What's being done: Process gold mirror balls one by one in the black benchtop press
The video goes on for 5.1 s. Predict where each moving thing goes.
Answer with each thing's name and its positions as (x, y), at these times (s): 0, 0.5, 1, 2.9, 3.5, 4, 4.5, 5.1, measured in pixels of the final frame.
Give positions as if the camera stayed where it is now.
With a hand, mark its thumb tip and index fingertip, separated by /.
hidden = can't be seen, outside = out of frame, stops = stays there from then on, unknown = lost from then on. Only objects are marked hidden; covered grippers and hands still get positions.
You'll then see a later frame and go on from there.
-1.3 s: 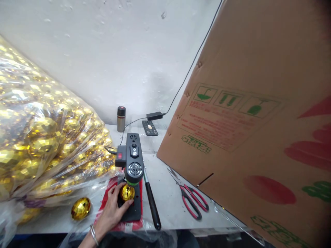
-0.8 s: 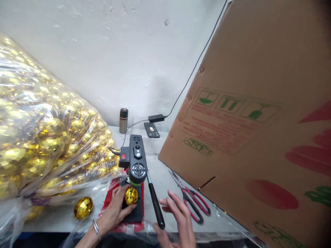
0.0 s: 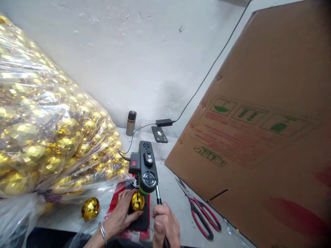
gold mirror ball: (90, 209) (90, 209) (90, 209) (90, 209) (90, 209) (90, 208) (94, 207) (119, 198)
black-handled press lever: (160, 205) (160, 204) (159, 203) (161, 202) (162, 198) (164, 195) stops
right hand: (161, 219)/(152, 228) (161, 218)/(151, 230) (163, 218)/(150, 228) (162, 210)/(153, 224) unknown

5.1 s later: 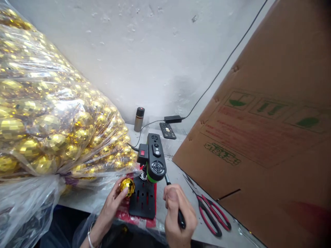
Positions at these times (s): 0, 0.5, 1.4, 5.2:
gold mirror ball: (127, 187) (133, 189) (140, 192) hidden
left hand: (125, 185)/(125, 177) (130, 184)/(131, 181) (143, 197)/(142, 183) (127, 184)/(132, 176)

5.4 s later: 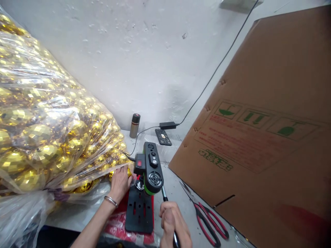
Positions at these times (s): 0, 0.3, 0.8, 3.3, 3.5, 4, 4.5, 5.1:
gold mirror ball: (127, 172) (126, 177) (135, 201) (142, 204) (142, 205) (142, 204) hidden hidden
black-handled press lever: (166, 202) (166, 202) (167, 202) (165, 206) (160, 209) (167, 201) stops
left hand: (129, 175)/(130, 169) (130, 178)/(127, 172) (139, 204)/(134, 191) (144, 212)/(145, 195) (145, 212)/(145, 196) (144, 212)/(144, 195) (119, 196)/(118, 184) (121, 182)/(122, 184)
right hand: (169, 209)/(159, 227) (167, 209)/(159, 226) (169, 210)/(161, 224) (168, 221)/(155, 229) (164, 222)/(154, 233) (168, 208)/(161, 222) (167, 209)/(160, 231) (171, 207)/(163, 227)

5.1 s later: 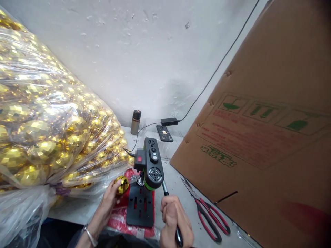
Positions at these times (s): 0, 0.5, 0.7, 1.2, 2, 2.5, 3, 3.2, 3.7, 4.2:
gold mirror ball: (122, 185) (137, 199) (140, 200) (142, 202) (142, 202) (141, 202) (142, 200) (142, 201) (137, 226) hidden
left hand: (121, 178)/(123, 180) (138, 204)/(138, 189) (141, 204)/(141, 190) (143, 207)/(143, 193) (144, 207)/(143, 196) (143, 209)/(143, 195) (144, 207)/(144, 193) (144, 209)/(144, 193) (143, 236)/(139, 214) (104, 177)/(111, 170)
right hand: (170, 203)/(162, 222) (169, 203)/(160, 217) (168, 205)/(160, 220) (170, 211)/(159, 228) (168, 218)/(155, 226) unknown

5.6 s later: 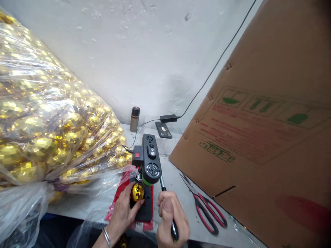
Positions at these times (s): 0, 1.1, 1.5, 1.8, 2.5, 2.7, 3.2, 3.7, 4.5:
black-handled press lever: (164, 192) (165, 187) (166, 185) (165, 186) (166, 187) (166, 188) (163, 195) stops
left hand: (140, 198)/(136, 183) (142, 199)/(140, 184) (142, 201)/(139, 186) (140, 193)/(135, 181) (142, 201)/(140, 186) (144, 201)/(142, 186) stops
right hand: (165, 200)/(156, 214) (169, 190)/(159, 206) (169, 187)/(162, 206) (170, 188)/(162, 206) (169, 192)/(160, 208) (168, 194)/(159, 209) (164, 206)/(156, 220) (166, 208)/(154, 220) (166, 210)/(153, 220)

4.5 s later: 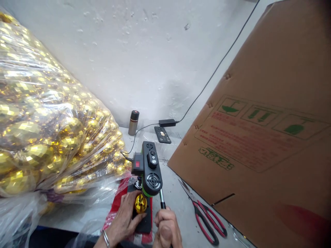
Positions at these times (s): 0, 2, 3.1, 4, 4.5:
black-handled press lever: (163, 207) (166, 203) (167, 200) (164, 207) (164, 207)
left hand: (142, 212)/(142, 195) (124, 172)/(125, 167) (141, 206)/(138, 192) (141, 209)/(140, 197) (142, 209)/(141, 196)
right hand: (167, 223)/(153, 234) (167, 208)/(158, 226) (169, 208)/(160, 223) (167, 223)/(153, 233) (168, 224)/(154, 233)

